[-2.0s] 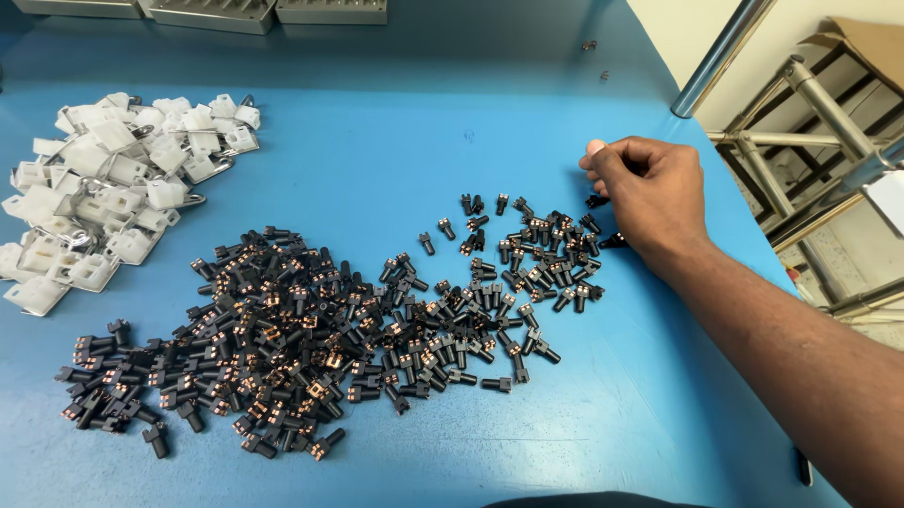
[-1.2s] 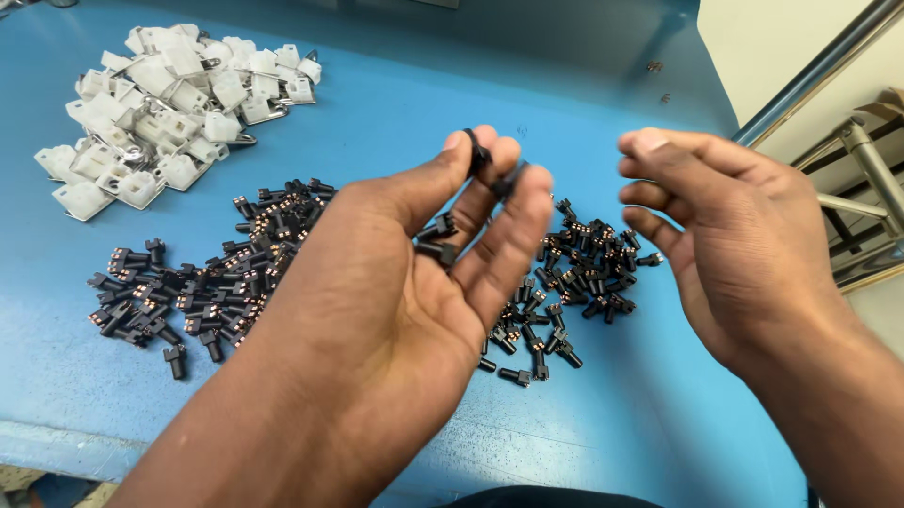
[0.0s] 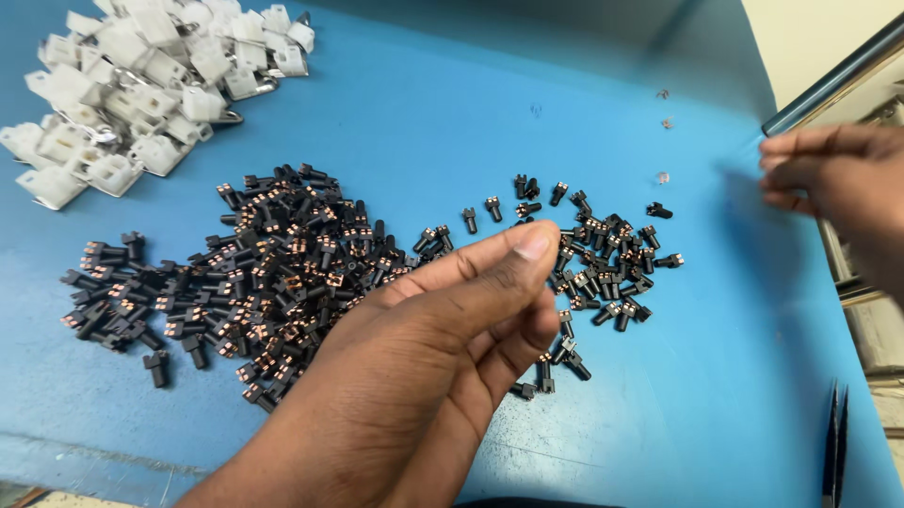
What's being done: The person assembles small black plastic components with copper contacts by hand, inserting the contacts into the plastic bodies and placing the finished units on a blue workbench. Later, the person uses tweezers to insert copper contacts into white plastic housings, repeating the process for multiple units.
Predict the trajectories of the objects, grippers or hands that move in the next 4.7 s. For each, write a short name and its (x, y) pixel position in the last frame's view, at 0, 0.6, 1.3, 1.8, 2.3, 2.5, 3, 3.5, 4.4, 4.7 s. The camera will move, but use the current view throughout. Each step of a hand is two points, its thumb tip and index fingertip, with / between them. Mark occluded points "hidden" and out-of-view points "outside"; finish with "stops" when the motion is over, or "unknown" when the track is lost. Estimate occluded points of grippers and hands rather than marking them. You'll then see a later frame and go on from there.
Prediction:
small copper contact: (661, 178) (647, 182) hidden (590, 280) hidden hidden hidden hidden hidden hidden
small copper contact: (667, 124) (667, 124) (667, 124) (667, 124) (667, 124) (663, 126) (660, 127) (586, 221) hidden hidden
small black plastic body: (521, 259) (548, 292) (545, 266) (587, 300) (561, 232) (603, 172) (578, 188) stops
small black plastic body: (462, 338) (443, 355) (449, 354) (449, 351) (452, 355) (447, 336) (506, 257) (574, 226) (524, 237) (575, 214)
small black plastic body: hidden hidden hidden (422, 382) (430, 363) (432, 358) (459, 330) hidden hidden (461, 341)
left hand: (514, 252)/(523, 256) (492, 271)/(508, 259) (497, 237)/(533, 235) (517, 235)/(550, 244) (469, 268)/(495, 276) (431, 271)/(459, 271) (477, 233)/(500, 262) (526, 225)/(577, 236) (491, 251)/(531, 261) (467, 276)/(487, 286)
right hand: (767, 159)/(767, 149) (643, 170)/(651, 170) (673, 155)/(630, 170) (611, 218)/(582, 253) (574, 206)/(567, 197) (608, 167)/(617, 164) (666, 114)/(674, 118) (639, 175)/(585, 202) (559, 249)/(542, 231) (595, 213)/(591, 208)

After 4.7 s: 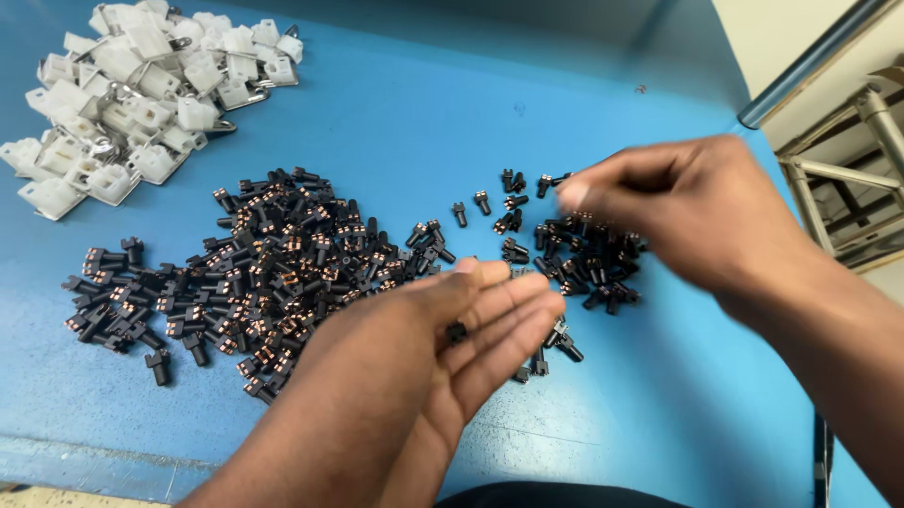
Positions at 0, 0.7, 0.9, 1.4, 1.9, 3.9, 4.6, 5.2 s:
black tweezers: (822, 456) (822, 456) (822, 456) (822, 456) (822, 456) (822, 456) (822, 456) outside
pile of white plastic housings: (141, 102) (141, 102) (141, 102) (141, 102) (141, 102) (141, 102) (173, 88) (83, 57)
small copper contact: (640, 87) (641, 92) (612, 168) (549, 254) hidden hidden hidden hidden
small black plastic body: (456, 333) (506, 300) (494, 267) (532, 235) (509, 284) hidden hidden hidden
small black plastic body: hidden (461, 350) (459, 357) (453, 377) (453, 420) hidden hidden hidden
left hand: (459, 267)/(480, 279) (483, 250)/(505, 265) (465, 238)/(489, 246) (493, 198)/(542, 228) (468, 258)/(502, 283) outside (208, 187)/(186, 56) (181, 188)/(163, 94)
right hand: (581, 203)/(578, 199) (656, 86)/(655, 88) (649, 163)/(621, 181) (597, 225)/(521, 230) (546, 304)/(513, 277) (712, 277)/(724, 276) (755, 286)/(765, 279) (844, 456)/(833, 466)

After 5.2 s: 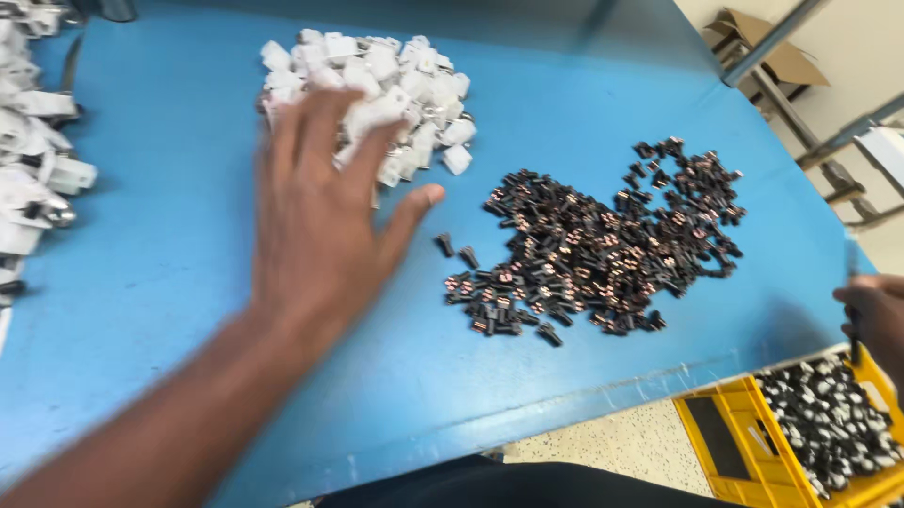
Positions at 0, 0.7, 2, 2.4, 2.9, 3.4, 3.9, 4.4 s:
black tweezers: (853, 299) (639, 181) (534, 196) (481, 193) (554, 58) (437, 121) (423, 125) (512, 180)
pile of white plastic housings: (370, 102) (351, 111) stops
white plastic housing: hidden hidden (400, 243) (304, 270) (468, 221) (137, 320) (99, 304) (99, 304)
white plastic housing: hidden hidden hidden hidden hidden (411, 155) (377, 184) (417, 275)
black plunger with copper contact: hidden hidden (397, 222) (306, 257) (473, 213) (241, 275) (72, 320) (72, 320)
left hand: (445, 204)/(410, 124) (464, 225)/(455, 238) (426, 219)/(420, 210) (380, 262)/(370, 251) (488, 233)/(460, 224) (197, 326)/(182, 306) (389, 221)/(360, 177) (451, 276)/(422, 287)
right hand: (821, 276)/(813, 285) (719, 132)/(676, 180) (440, 199)/(441, 176) (533, 134)/(494, 130) outside (430, 142)/(429, 134) (433, 189)/(428, 180) (453, 197)/(451, 192)

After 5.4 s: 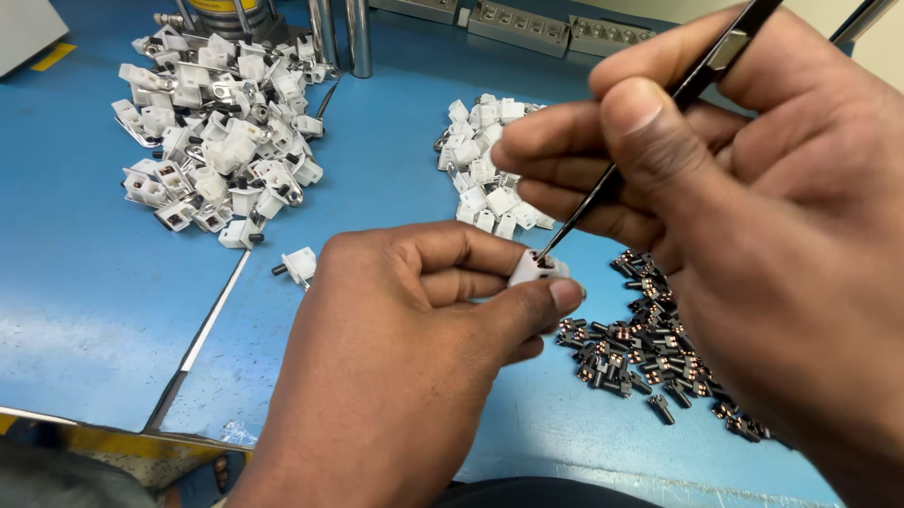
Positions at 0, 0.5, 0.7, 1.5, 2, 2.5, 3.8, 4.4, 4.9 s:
black tweezers: (657, 130) (641, 116) (592, 132) (587, 285) (569, 306) (604, 208) (479, 186) (613, 273) (638, 183)
white plastic housing: (537, 271) (532, 242) (521, 259) (298, 288) (298, 288) (298, 288) (298, 288) (298, 288) hidden
white plastic housing: hidden hidden hidden (471, 305) (488, 325) (489, 286) (313, 296) (264, 286) (264, 286)
white plastic housing: hidden hidden hidden hidden hidden hidden (505, 207) (486, 335) (540, 314)
black plunger with copper contact: (542, 260) (538, 240) hidden hidden hidden hidden hidden hidden hidden
black plunger with copper contact: hidden hidden hidden hidden (566, 320) (491, 248) hidden hidden hidden
black plunger with copper contact: hidden hidden hidden hidden hidden hidden hidden (572, 308) (561, 258)
left hand: (564, 294)/(543, 295) (556, 270)/(532, 281) (541, 274)/(530, 292) (503, 333)/(484, 317) (511, 335)/(489, 321) (525, 292)/(498, 294) (343, 321)/(314, 294) (503, 351)/(490, 352) (553, 325)/(547, 310)
right hand: (637, 91)/(605, 92) (609, 109)/(598, 99) (539, 115)/(524, 117) (539, 327)/(555, 317) (565, 341)/(578, 320) (542, 256)/(544, 244) (486, 230)/(478, 191) (568, 315)/(573, 305) (566, 225)/(545, 229)

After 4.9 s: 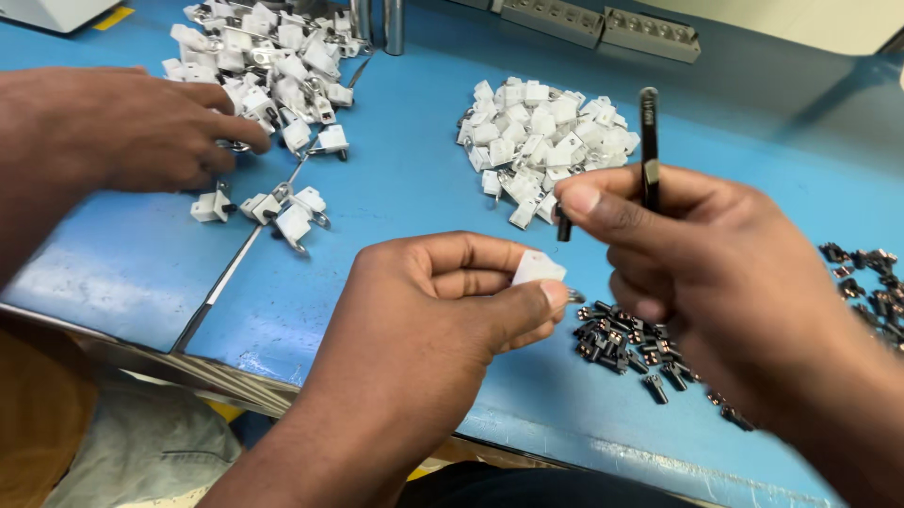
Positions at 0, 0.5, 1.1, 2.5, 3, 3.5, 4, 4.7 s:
black tweezers: (650, 162) (643, 138) (600, 101) (608, 295) (677, 174) (585, 267) (622, 101) (537, 168)
white plastic housing: (538, 271) (506, 247) (504, 215) (252, 174) stops
white plastic housing: hidden hidden hidden (483, 285) (506, 268) (462, 234) (496, 237) (322, 243)
black plunger with copper contact: (564, 222) (502, 237) (504, 202) (232, 174) stops
black plunger with copper contact: hidden hidden hidden hidden (557, 229) (488, 238) (518, 232) hidden
left hand: (553, 292)/(550, 281) (528, 280)/(521, 260) (536, 251)/(522, 247) (507, 310)/(490, 298) (539, 293)/(508, 282) (505, 260)/(486, 256) (531, 261)/(512, 255) (341, 271)/(338, 228)
right hand: (575, 198)/(556, 205) (633, 137)/(574, 157) (634, 23)/(601, 37) (585, 328)/(581, 307) (579, 211)/(574, 214) (509, 240)/(506, 217) (629, 54)/(605, 52) (539, 195)/(543, 186)

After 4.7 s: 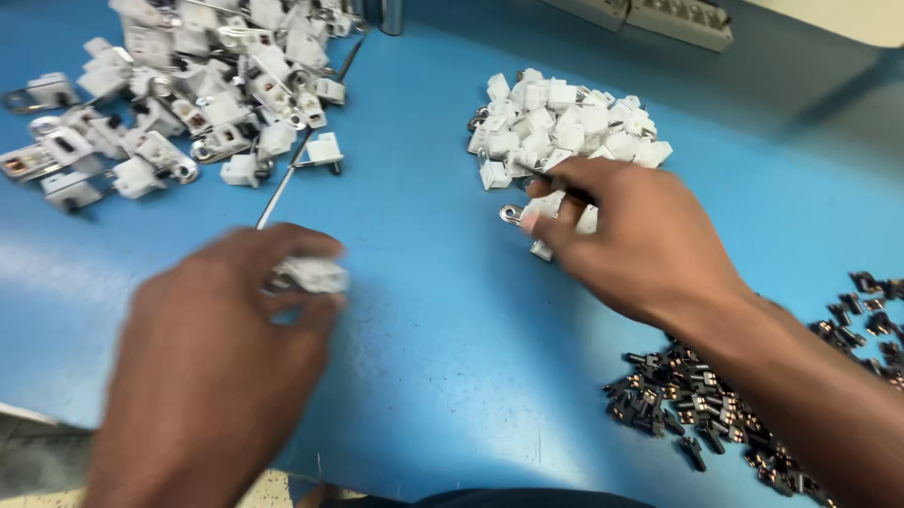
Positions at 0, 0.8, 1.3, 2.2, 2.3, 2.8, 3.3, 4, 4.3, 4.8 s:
black tweezers: (558, 182) (615, 352) (743, 268) (643, 312) (630, 304) (643, 337) (710, 172) (564, 210) (589, 252) (669, 314)
white plastic housing: (314, 275) (227, 262) stops
white plastic housing: (540, 214) (521, 372) (575, 352) (505, 358) (505, 363) (504, 327) (544, 338) (276, 251) stops
white plastic housing: hidden hidden hidden hidden hidden hidden hidden (558, 235) (510, 292) (535, 350)
black plunger with copper contact: hidden (595, 366) (582, 282) (510, 295) (510, 293) (533, 294) (555, 295) hidden hidden hidden
left hand: (336, 306)/(331, 252) (520, 388)/(490, 355) (569, 353)/(545, 332) (524, 325)/(500, 318) (519, 334)/(496, 321) (503, 336)/(484, 309) (539, 354)/(516, 310) (311, 292)/(304, 225) (508, 351)/(485, 297) (565, 382)/(526, 363)
right hand: (560, 214)/(562, 201) (606, 383)/(593, 360) (612, 292)/(604, 252) (549, 322)/(553, 264) (539, 316)/(546, 267) (567, 325)/(557, 296) (750, 138)/(729, 128) (546, 250)/(562, 207) (544, 307)/(552, 302) (594, 330)/(596, 317)

